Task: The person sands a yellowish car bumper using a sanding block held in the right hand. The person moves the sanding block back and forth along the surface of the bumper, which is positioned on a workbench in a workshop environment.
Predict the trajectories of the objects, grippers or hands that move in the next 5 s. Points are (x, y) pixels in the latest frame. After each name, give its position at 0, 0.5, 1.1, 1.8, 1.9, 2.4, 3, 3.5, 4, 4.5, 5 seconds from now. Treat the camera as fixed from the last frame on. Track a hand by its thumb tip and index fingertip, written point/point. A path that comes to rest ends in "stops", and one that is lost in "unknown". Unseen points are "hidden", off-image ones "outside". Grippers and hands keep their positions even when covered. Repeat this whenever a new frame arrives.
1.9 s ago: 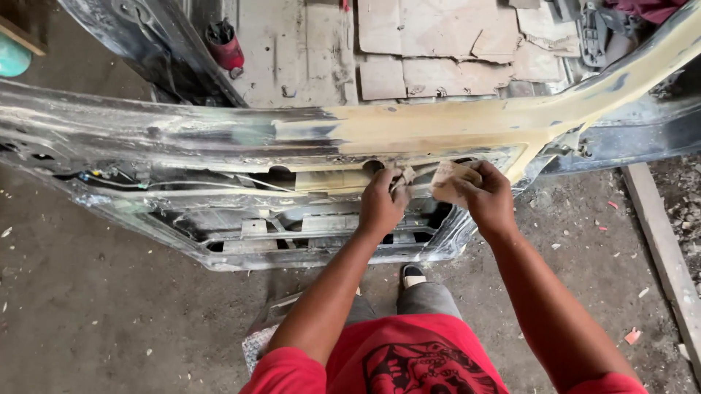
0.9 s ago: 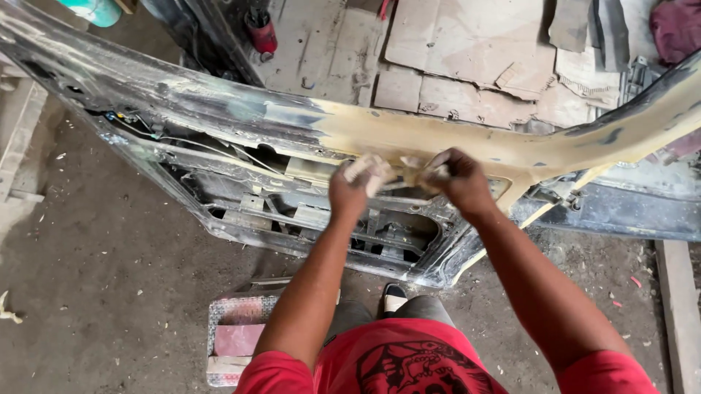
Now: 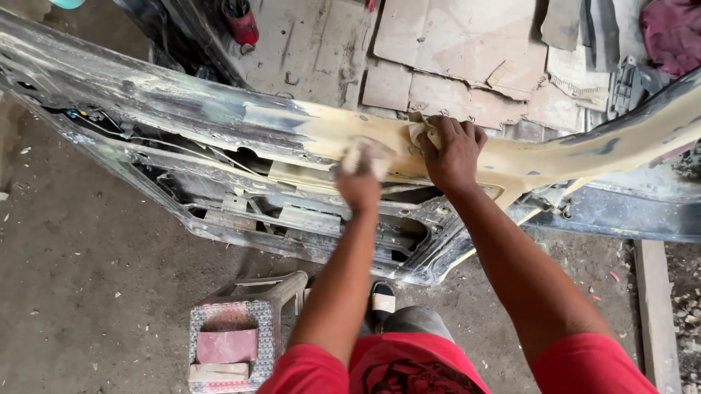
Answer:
folded sandpaper sheet: (368, 156) (371, 155) (291, 141) (360, 151) (297, 145) (303, 139) (390, 154) (365, 163) (335, 158) (300, 150) (314, 142)
left hand: (364, 147)/(348, 150) (370, 151)/(356, 150) (303, 134)/(297, 149) (362, 145)/(354, 148) (304, 132)/(308, 136) (304, 129)/(298, 146) (394, 149)/(381, 150) (363, 153)/(347, 150) (350, 150)/(337, 144) (304, 142)/(294, 154) (334, 139)/(322, 142)

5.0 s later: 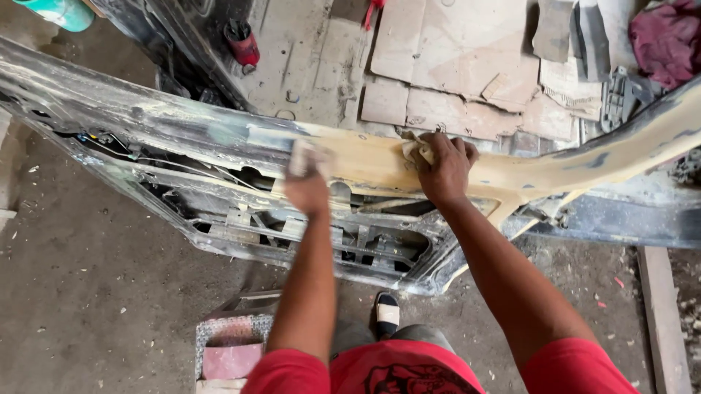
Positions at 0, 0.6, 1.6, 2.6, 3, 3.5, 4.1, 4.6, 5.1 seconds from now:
folded sandpaper sheet: (310, 159) (393, 167) (315, 168) (352, 174) (346, 163) (247, 163) (214, 178) (232, 166) (258, 170)
crumpled beige rag: (417, 151) (420, 153) (420, 156) (419, 160) (416, 158) (445, 174) (264, 158) (356, 158) (379, 171)
left hand: (329, 156)/(318, 159) (377, 163)/(360, 165) (319, 167)/(313, 165) (354, 167)/(339, 166) (351, 158)/(332, 161) (246, 159)/(231, 169) (210, 175)/(207, 176) (230, 168)/(225, 169) (263, 167)/(260, 163)
right hand: (414, 157)/(421, 144) (414, 157)/(422, 144) (418, 158)/(426, 146) (416, 164)/(423, 148) (416, 160)/(420, 143) (437, 178)/(444, 166) (292, 176)/(263, 161) (362, 174)/(346, 150) (396, 175)/(387, 173)

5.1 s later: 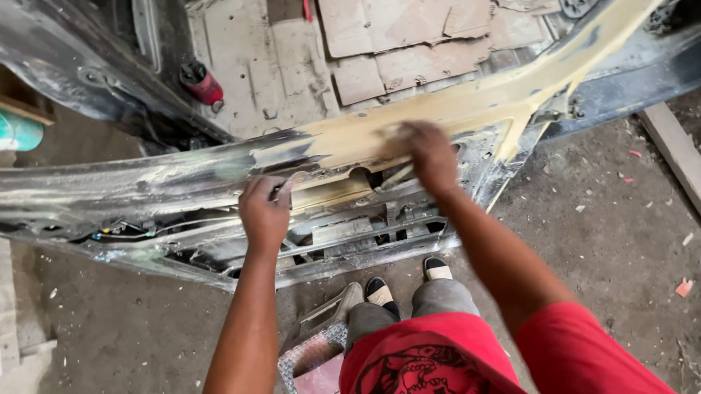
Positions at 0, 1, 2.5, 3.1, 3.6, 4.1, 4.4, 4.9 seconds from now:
folded sandpaper sheet: (285, 189) (386, 147) (448, 138) (415, 141) (431, 140) (454, 133) (424, 141) (436, 126)
crumpled beige rag: (393, 140) (480, 108) (478, 112) (474, 110) (472, 110) (471, 115) (473, 110) (448, 122)
left hand: (287, 184)/(283, 182) (387, 144)/(386, 147) (441, 133)/(435, 137) (425, 138)/(414, 143) (433, 136)/(426, 142) (449, 131)/(443, 135) (426, 136)/(417, 142) (432, 128)/(427, 127)
right hand: (411, 137)/(401, 139) (485, 115)/(483, 106) (484, 117)/(482, 108) (482, 118)/(479, 110) (481, 118)/(478, 110) (479, 117)/(478, 112) (482, 116)/(479, 108) (450, 129)/(448, 119)

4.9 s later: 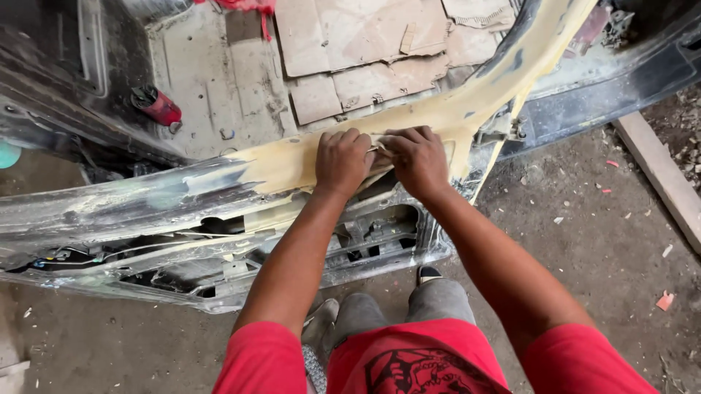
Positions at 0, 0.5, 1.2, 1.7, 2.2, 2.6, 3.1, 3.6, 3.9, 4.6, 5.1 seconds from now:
folded sandpaper sheet: (372, 149) (376, 156) (346, 165) (364, 151) (379, 150) (370, 152) (378, 151) (368, 154) (325, 162) (348, 156) (315, 181)
crumpled beige rag: (383, 146) (403, 139) (405, 138) (403, 135) (404, 137) (406, 133) (407, 135) (407, 135) (409, 135) (413, 126) (411, 133)
left hand: (369, 151)/(363, 150) (374, 151)/(367, 152) (359, 159)/(343, 158) (371, 149)/(354, 151) (384, 148)/(370, 144) (376, 149)/(363, 152) (376, 143)/(361, 148) (369, 151)/(358, 146) (341, 160)/(324, 154) (355, 154)/(343, 154) (322, 178)/(306, 176)
right hand: (385, 152)/(383, 142) (409, 145)/(407, 129) (410, 142)/(409, 133) (411, 142)/(407, 132) (411, 143)/(410, 134) (411, 143)/(411, 133) (412, 143)/(411, 130) (413, 142)/(413, 130) (413, 139)/(415, 130) stops

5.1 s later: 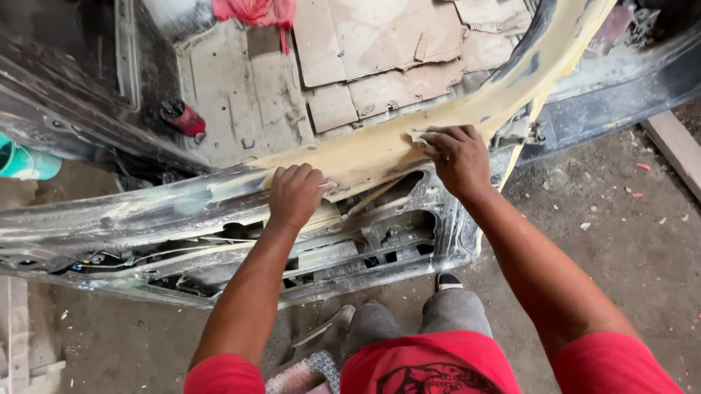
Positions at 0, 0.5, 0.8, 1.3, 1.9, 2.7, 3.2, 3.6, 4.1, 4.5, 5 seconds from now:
folded sandpaper sheet: (326, 186) (340, 180) (348, 173) (348, 176) (395, 171) (402, 163) (376, 166) (373, 168) (343, 185) (349, 172) (381, 160)
left hand: (333, 184)/(318, 182) (343, 177)/(336, 178) (358, 168)/(352, 168) (352, 172)/(340, 177) (386, 163)/(384, 169) (395, 155)/(392, 163) (379, 166)/(372, 170) (371, 163)/(363, 167) (351, 181)/(338, 182) (353, 174)/(343, 177) (388, 165)/(368, 164)

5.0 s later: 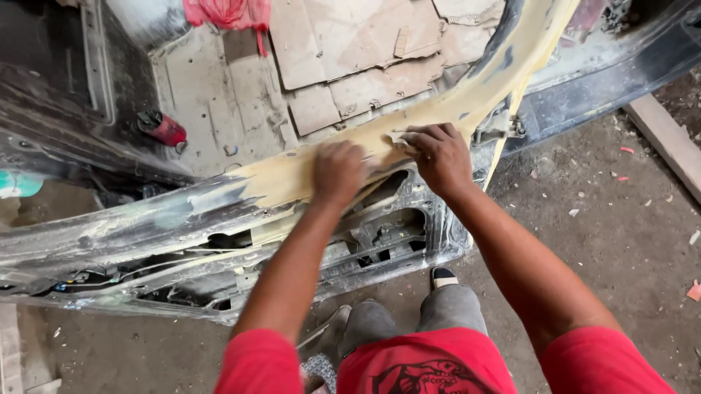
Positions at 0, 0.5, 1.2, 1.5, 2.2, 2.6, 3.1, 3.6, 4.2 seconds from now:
folded sandpaper sheet: (367, 160) (371, 159) (375, 158) (329, 178) (344, 174) (332, 178) (328, 179) (339, 178) (333, 179)
left hand: (374, 164)/(354, 164) (372, 159)/(360, 157) (379, 149)/(365, 157) (340, 181)/(326, 180) (343, 181)/(333, 176) (338, 182)/(323, 181) (334, 170)/(321, 175) (339, 179)/(324, 180) (338, 177)/(324, 181)

